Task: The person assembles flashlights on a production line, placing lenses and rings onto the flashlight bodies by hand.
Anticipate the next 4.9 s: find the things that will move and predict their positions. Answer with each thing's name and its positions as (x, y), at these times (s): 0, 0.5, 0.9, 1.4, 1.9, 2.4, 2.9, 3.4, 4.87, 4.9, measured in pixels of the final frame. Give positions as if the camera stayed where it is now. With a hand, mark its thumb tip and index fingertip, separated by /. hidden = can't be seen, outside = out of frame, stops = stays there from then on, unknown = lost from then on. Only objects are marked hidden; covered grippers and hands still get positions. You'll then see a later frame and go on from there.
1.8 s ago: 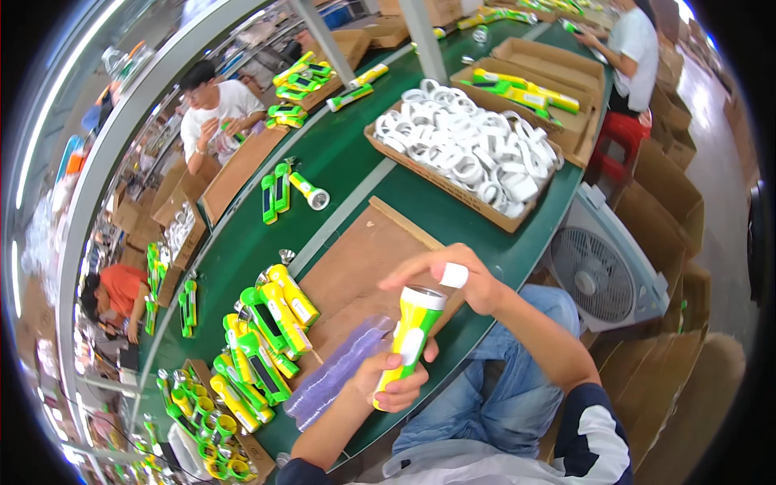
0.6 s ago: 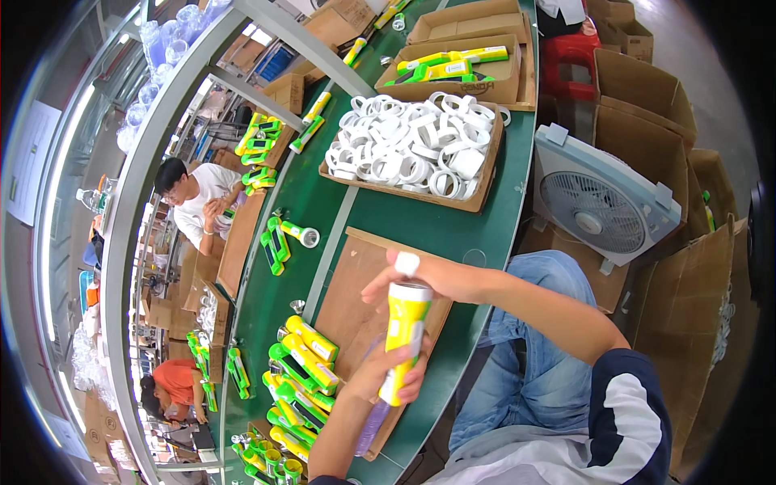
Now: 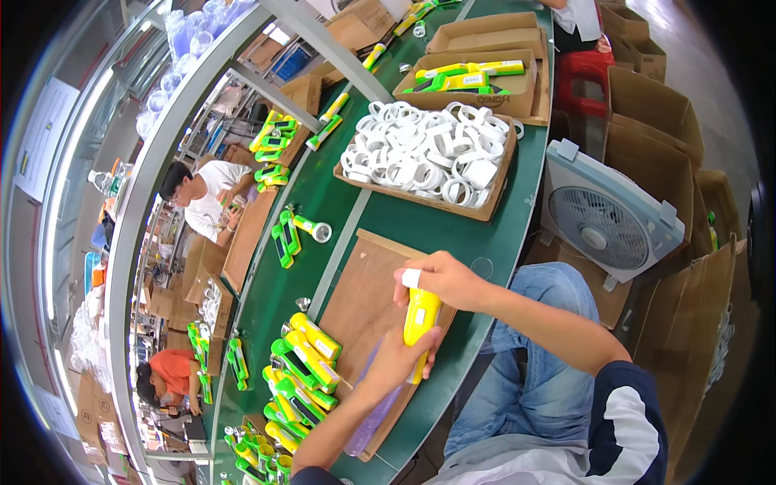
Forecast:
green and yellow flashlight: (420, 327) (325, 276) (278, 270) stops
green and yellow flashlight: hidden hidden hidden (313, 313) (380, 359) (375, 365) (367, 389) (362, 414) (424, 402) (423, 402)
green and yellow flashlight: (316, 336) (316, 336) (316, 336) (330, 327) (360, 303) stops
white plastic ring: (359, 256) (333, 243) (320, 246) (298, 250) (266, 256) stops
clear round lens: hidden hidden hidden hidden hidden hidden hidden (398, 344) (424, 400) (423, 400)
left hand: (439, 327)/(435, 346) (334, 280)/(316, 276) (319, 319)/(298, 305) (318, 303)/(303, 282) (402, 363)/(382, 328) (398, 371)/(383, 340) (376, 387)/(373, 360) (351, 413)/(365, 387) (431, 419)/(421, 377) (430, 418)/(420, 378)
right hand: (402, 276)/(406, 300) (423, 255)/(411, 233) (426, 266)/(419, 250) (426, 266)/(419, 250) (393, 320)/(387, 310) (400, 378)/(385, 361) (401, 371)/(384, 362) (421, 350)/(401, 340) (444, 186)/(434, 180) (443, 186)/(435, 181)

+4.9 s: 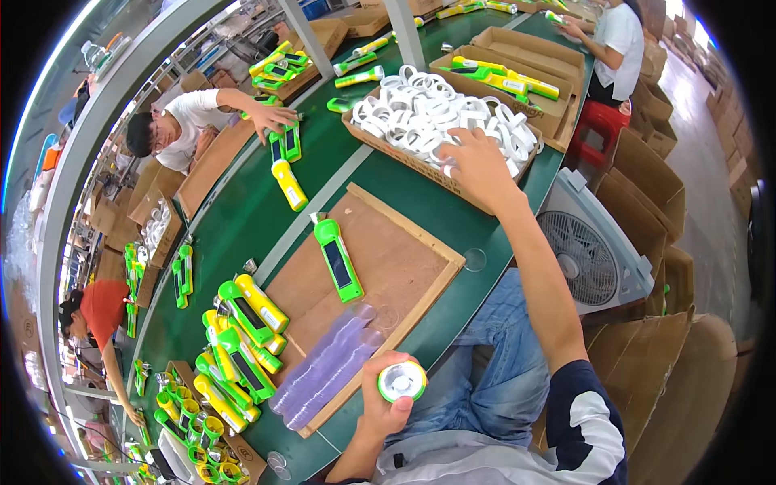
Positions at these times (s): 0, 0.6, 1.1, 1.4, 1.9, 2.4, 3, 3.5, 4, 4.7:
green and yellow flashlight: (401, 382) (386, 370) (371, 377) (359, 376) (386, 340) (425, 357) (418, 327) (415, 357) (431, 355) (429, 321)
white plastic ring: hidden (379, 283) (354, 343) (350, 342) (376, 292) (440, 307) (420, 295) (427, 314) (449, 307) (467, 297)
clear round lens: (401, 380) (378, 344) hidden hidden hidden hidden hidden hidden hidden hidden
left hand: (410, 400)/(398, 354) (367, 359)/(394, 326) (347, 342)/(355, 284) (332, 343)/(353, 276) (419, 346)/(400, 307) (439, 374)/(457, 328) (438, 338)/(410, 300) (440, 356)/(426, 325) (418, 362)/(434, 329) (423, 336)/(406, 314)
right hand: (457, 165)/(450, 158) (406, 279)/(381, 268) (396, 363)/(347, 330) (390, 354)/(351, 327) (397, 317)/(366, 283) (409, 298)/(408, 324) (404, 284)/(401, 294) (405, 288)/(381, 297) (405, 263)/(376, 310) (422, 307)/(384, 297)

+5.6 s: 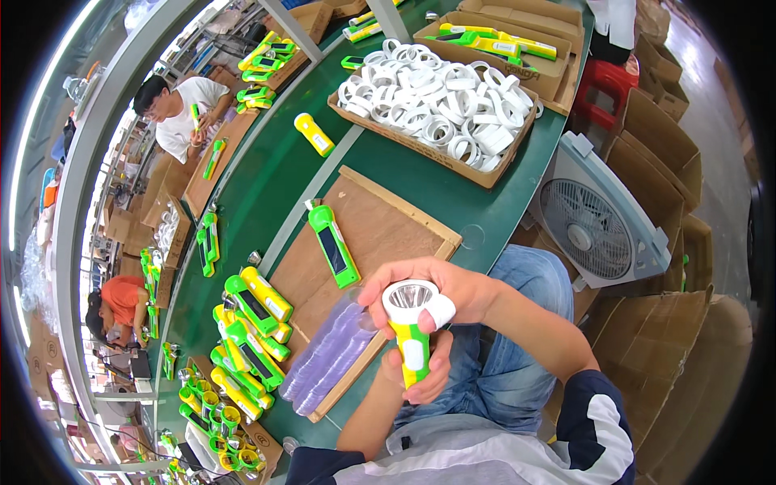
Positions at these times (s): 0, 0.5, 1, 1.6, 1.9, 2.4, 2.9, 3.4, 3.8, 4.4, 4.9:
green and yellow flashlight: (412, 337) (414, 362) (423, 335) (271, 221) (278, 181) stops
green and yellow flashlight: (332, 245) (332, 245) (332, 245) (332, 245) (332, 245) (253, 241) (413, 358) (409, 333) (408, 333) (399, 331) (454, 379)
white plastic ring: (410, 298) (416, 341) (432, 315) (260, 191) (274, 156) stops
left hand: (385, 356)/(435, 363) (404, 373)/(434, 367) (436, 330)/(430, 323) (279, 222)/(278, 217) (317, 206)/(304, 218) (226, 232)/(237, 206) (435, 365)/(426, 321) (437, 346)/(412, 300) (430, 342)/(407, 301) (422, 339)/(405, 300) (471, 392)/(458, 350)
right hand: (415, 329)/(366, 299) (413, 361)/(345, 290) (407, 327)/(358, 275) (416, 237)/(404, 217) (413, 249)/(402, 245) (412, 251)/(403, 233) (398, 296)/(380, 271) (423, 340)/(421, 324) (435, 358)/(417, 336) (424, 365)/(402, 338) (410, 297)/(397, 277)

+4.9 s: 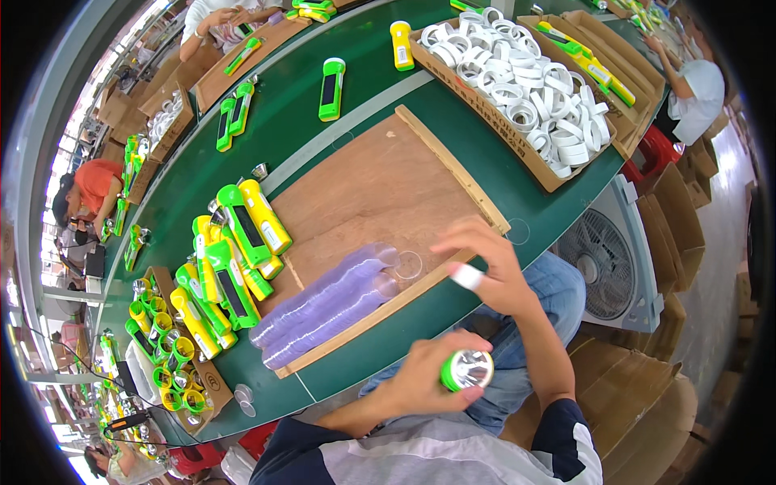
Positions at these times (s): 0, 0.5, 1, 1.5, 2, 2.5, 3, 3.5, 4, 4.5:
green and yellow flashlight: (464, 371) (488, 375) (462, 358) (433, 317) (417, 323) (412, 314) (410, 309) (404, 312) (404, 323) (428, 325)
white plastic ring: hidden hidden hidden hidden hidden (554, 131) (411, 286) (408, 298) (404, 308) (434, 281)
clear round lens: hidden (396, 272) (465, 240) (441, 311) (419, 318) (414, 309) (409, 294) hidden hidden hidden
left hand: (486, 390)/(483, 344) (499, 397)/(506, 354) (485, 378)/(473, 328) (459, 326)/(433, 287) (442, 333)/(427, 297) (434, 329)/(417, 287) (421, 321)/(415, 275) (410, 321)/(404, 266) (374, 328)/(392, 251) (372, 315)/(373, 245)
right hand: (452, 273)/(442, 246) (415, 276)/(403, 262) (469, 234)/(464, 230) (444, 306)/(432, 276) (555, 170)/(555, 156) (559, 130)/(558, 121) (434, 275)/(413, 259) (414, 316)/(396, 266) (413, 323)/(394, 280) (427, 328)/(407, 285)

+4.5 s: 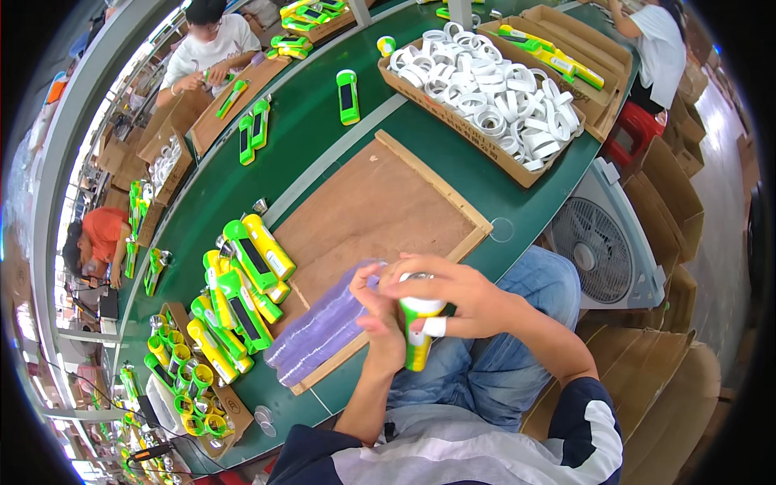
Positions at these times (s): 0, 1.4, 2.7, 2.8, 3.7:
green and yellow flashlight: (420, 324) (468, 303) (531, 340) (496, 316) (540, 332)
white plastic ring: (420, 284) hidden (491, 302) (492, 300) (499, 284)
left hand: (365, 319)/(365, 260) (456, 315)/(446, 288) (438, 356)/(491, 350) (467, 328)/(456, 307) (447, 350)/(486, 348)
right hand: (420, 327)/(395, 289) (443, 258)/(453, 258) (498, 320)/(452, 328) (457, 284)/(437, 296) (498, 308)/(481, 290)

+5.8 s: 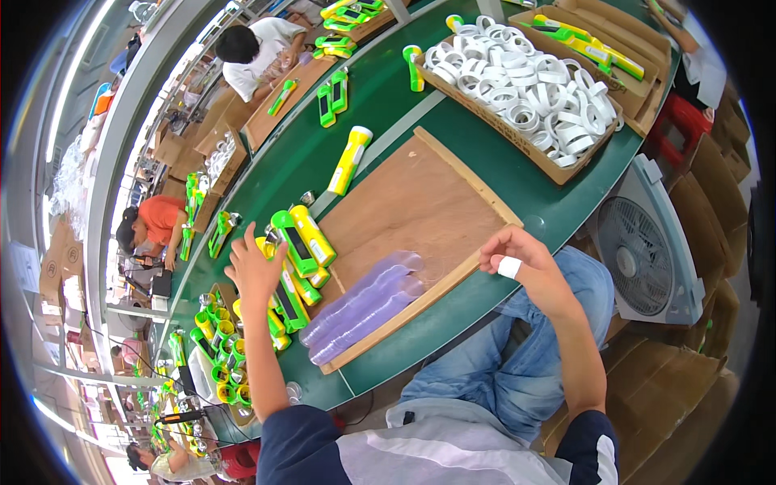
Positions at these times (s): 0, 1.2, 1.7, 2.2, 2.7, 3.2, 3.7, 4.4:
green and yellow flashlight: hidden (466, 297) (463, 304) (480, 387) (468, 369) (446, 319) stops
clear round lens: hidden hidden hidden hidden (420, 272) (449, 315) stops
left hand: (288, 247)/(252, 226) (485, 315)/(475, 272) (489, 320)/(480, 277) (487, 406)/(506, 368) (479, 390)/(490, 347) (473, 335)/(447, 291) (473, 339)/(457, 297) (466, 345)/(460, 297)
right hand: (496, 261)/(491, 252) (500, 286)/(503, 277) (483, 334)/(476, 310) (434, 270)/(430, 248) (435, 280)/(424, 262) (463, 306)/(469, 302) (492, 240)/(499, 237) (544, 141)/(552, 131)

